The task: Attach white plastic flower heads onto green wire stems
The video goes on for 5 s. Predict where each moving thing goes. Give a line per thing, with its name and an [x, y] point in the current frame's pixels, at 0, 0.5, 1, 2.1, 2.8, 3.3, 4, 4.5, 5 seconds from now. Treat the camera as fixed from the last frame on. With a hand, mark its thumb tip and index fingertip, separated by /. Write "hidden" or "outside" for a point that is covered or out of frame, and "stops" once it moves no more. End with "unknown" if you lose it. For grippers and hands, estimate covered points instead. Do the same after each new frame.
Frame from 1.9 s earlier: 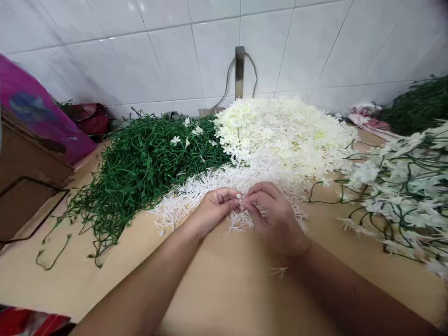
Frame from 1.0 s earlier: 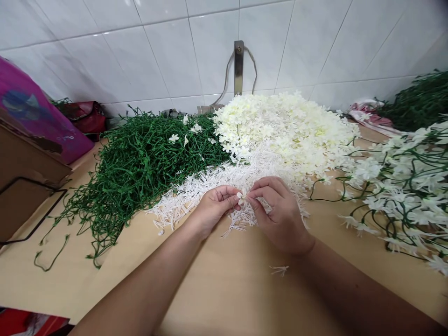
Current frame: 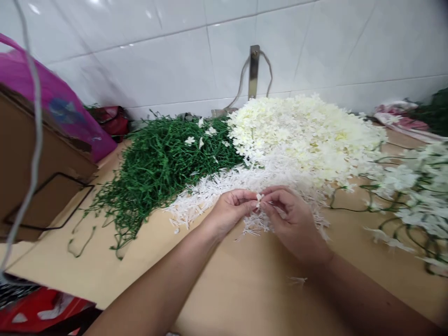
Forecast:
white plastic flower head with stamen: [259, 199] [256, 202] [258, 204] [271, 198] [265, 202] [268, 201] [261, 214] [267, 201] [264, 203]
green wire stem: hidden hidden hidden hidden [261, 182] [257, 187] [252, 195] [251, 210] [251, 212]
left hand: [266, 205]/[258, 200] [264, 199]/[255, 205] [262, 199]/[252, 206] [231, 155]/[230, 158] [267, 191]/[265, 192] [257, 197]/[262, 197] [260, 193]/[259, 205] [264, 203]/[256, 219] [265, 206]/[257, 223]
right hand: [265, 202]/[264, 207] [261, 204]/[262, 204] [256, 207]/[260, 209] [269, 199]/[273, 205] [263, 203]/[268, 206] [268, 204]/[271, 206] [259, 219]/[266, 218] [267, 203]/[269, 204] [265, 205]/[267, 208]

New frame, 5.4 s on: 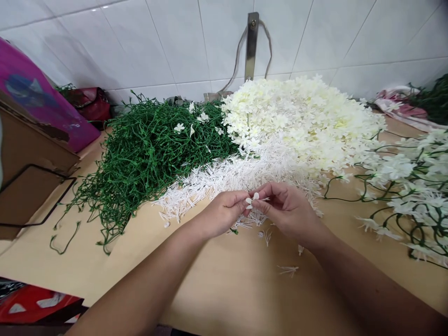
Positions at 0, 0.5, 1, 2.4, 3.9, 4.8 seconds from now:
white plastic flower head with stamen: [252, 200] [249, 201] [250, 197] [248, 196] [248, 203] [265, 187]
green wire stem: [240, 217] [240, 223] [245, 222] [248, 215] [246, 222] [252, 189]
left hand: [256, 201]/[245, 216] [250, 204]/[243, 219] [251, 198]/[248, 213] [254, 194]/[248, 205] [261, 198]/[246, 215] [247, 196]/[252, 191]
right hand: [251, 203]/[258, 205] [248, 203]/[255, 203] [252, 198]/[255, 198] [250, 199]/[257, 199] [253, 208]/[259, 205] [269, 187]/[275, 189]

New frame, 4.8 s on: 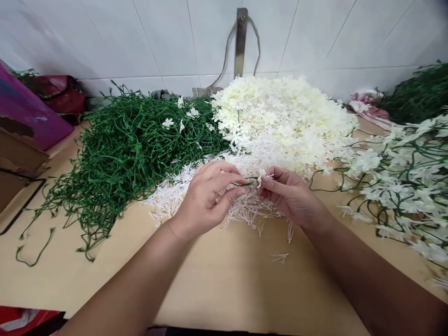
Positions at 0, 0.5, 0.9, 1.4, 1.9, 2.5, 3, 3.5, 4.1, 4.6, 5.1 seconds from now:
white plastic flower head with stamen: [261, 177] [223, 152] [260, 184] [286, 255] [241, 224] [241, 224] [241, 224] [241, 224] [241, 224] hidden hidden
green wire stem: [245, 183] [205, 168] [226, 164] [247, 233] [217, 176] stops
white plastic flower head: hidden hidden hidden hidden hidden hidden [258, 143] [259, 158] [266, 163] [266, 165] [272, 162]
white plastic stamen: hidden hidden hidden [299, 152] [313, 149] [297, 156] [297, 155] [280, 165] [280, 166] [276, 166] [280, 164]
left hand: [242, 189]/[246, 184] [196, 148]/[197, 156] [218, 161]/[213, 168] [261, 208]/[243, 213] [249, 134]/[245, 137] [244, 143]/[243, 142] [261, 146]/[258, 136] [265, 154]/[262, 150] [273, 157]/[265, 155] [263, 159]/[264, 157] [270, 169]/[273, 159]
right hand: [262, 179]/[268, 181] [234, 222]/[232, 215] [241, 199]/[239, 207] [301, 151]/[297, 155] [310, 148]/[307, 156] [295, 155]/[293, 161] [291, 157]/[289, 161] [277, 169]/[276, 170] [276, 170]/[277, 172] [276, 165]/[278, 170] [277, 164]/[280, 169]

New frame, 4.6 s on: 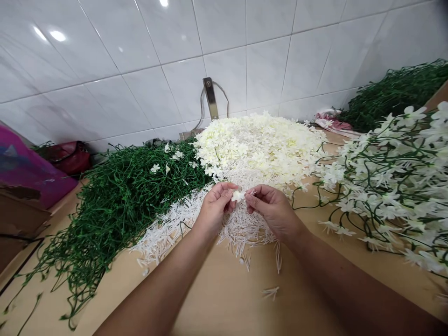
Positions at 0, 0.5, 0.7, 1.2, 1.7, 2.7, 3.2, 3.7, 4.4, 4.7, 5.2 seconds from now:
left hand: [235, 191]/[236, 189] [241, 200]/[242, 190] [238, 195]/[237, 197] [235, 192]/[233, 190] [241, 197]/[243, 195] [238, 198]/[235, 199] [239, 197]/[236, 198] [240, 196]/[236, 200] [239, 195]/[239, 192] [241, 196]/[241, 195] [244, 200]/[242, 194]

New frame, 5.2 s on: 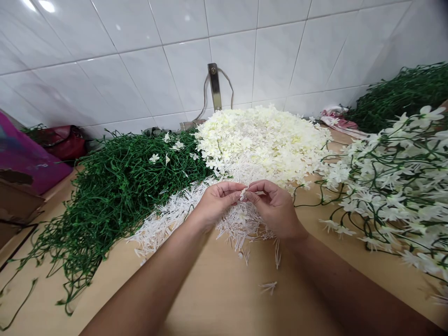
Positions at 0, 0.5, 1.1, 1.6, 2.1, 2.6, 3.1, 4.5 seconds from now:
white plastic flower head with stamen: hidden hidden hidden hidden [220, 229] [223, 231] [220, 239] [223, 231]
green wire stem: hidden hidden hidden hidden [207, 224] [205, 235] [200, 237] [197, 237]
white plastic flower head: [243, 194] [243, 196] [246, 201] [246, 201] [234, 208] [229, 213] [224, 220] [220, 221]
white plastic stamen: [246, 192] [245, 193] [249, 198] [249, 197] [239, 205] [234, 209] [229, 217] [227, 218]
left hand: [247, 195]/[245, 189] [248, 194]/[244, 191] [215, 194]/[217, 195] [198, 226]/[206, 228] [227, 214]/[223, 213] [227, 214]/[223, 217] [228, 216]/[218, 220] [227, 212]/[218, 228]
right hand: [246, 193]/[248, 195] [249, 195]/[247, 199] [244, 198]/[249, 199] [243, 199]/[248, 200] [234, 208]/[237, 208] [230, 211]/[233, 213] [228, 217]/[230, 220] [222, 220]/[226, 221]

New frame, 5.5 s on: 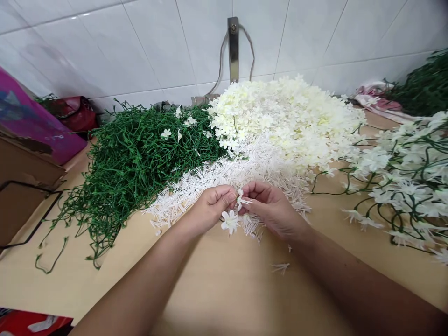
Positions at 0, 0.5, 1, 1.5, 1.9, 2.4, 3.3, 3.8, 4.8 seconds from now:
white plastic flower head with stamen: [230, 221] [223, 219] [222, 219] [232, 223] [235, 226] [237, 226] [238, 225] [240, 226] hidden
green wire stem: [225, 213] [225, 208] [225, 209] [223, 220] [226, 224] [226, 225] [226, 224] [226, 223] hidden
left hand: [241, 193]/[231, 209] [238, 193]/[231, 206] [238, 197]/[231, 208] [243, 199]/[232, 212] [242, 200]/[230, 216] [239, 196]/[231, 214] [242, 198]/[232, 213] [240, 193]/[234, 210] [225, 190]/[227, 201]
right hand: [241, 201]/[244, 197] [242, 200]/[243, 197] [248, 200]/[244, 198] [239, 205]/[244, 205] [237, 206]/[245, 205] [241, 202]/[245, 203] [238, 205]/[246, 205] [238, 203]/[247, 198] [282, 165]/[278, 161]

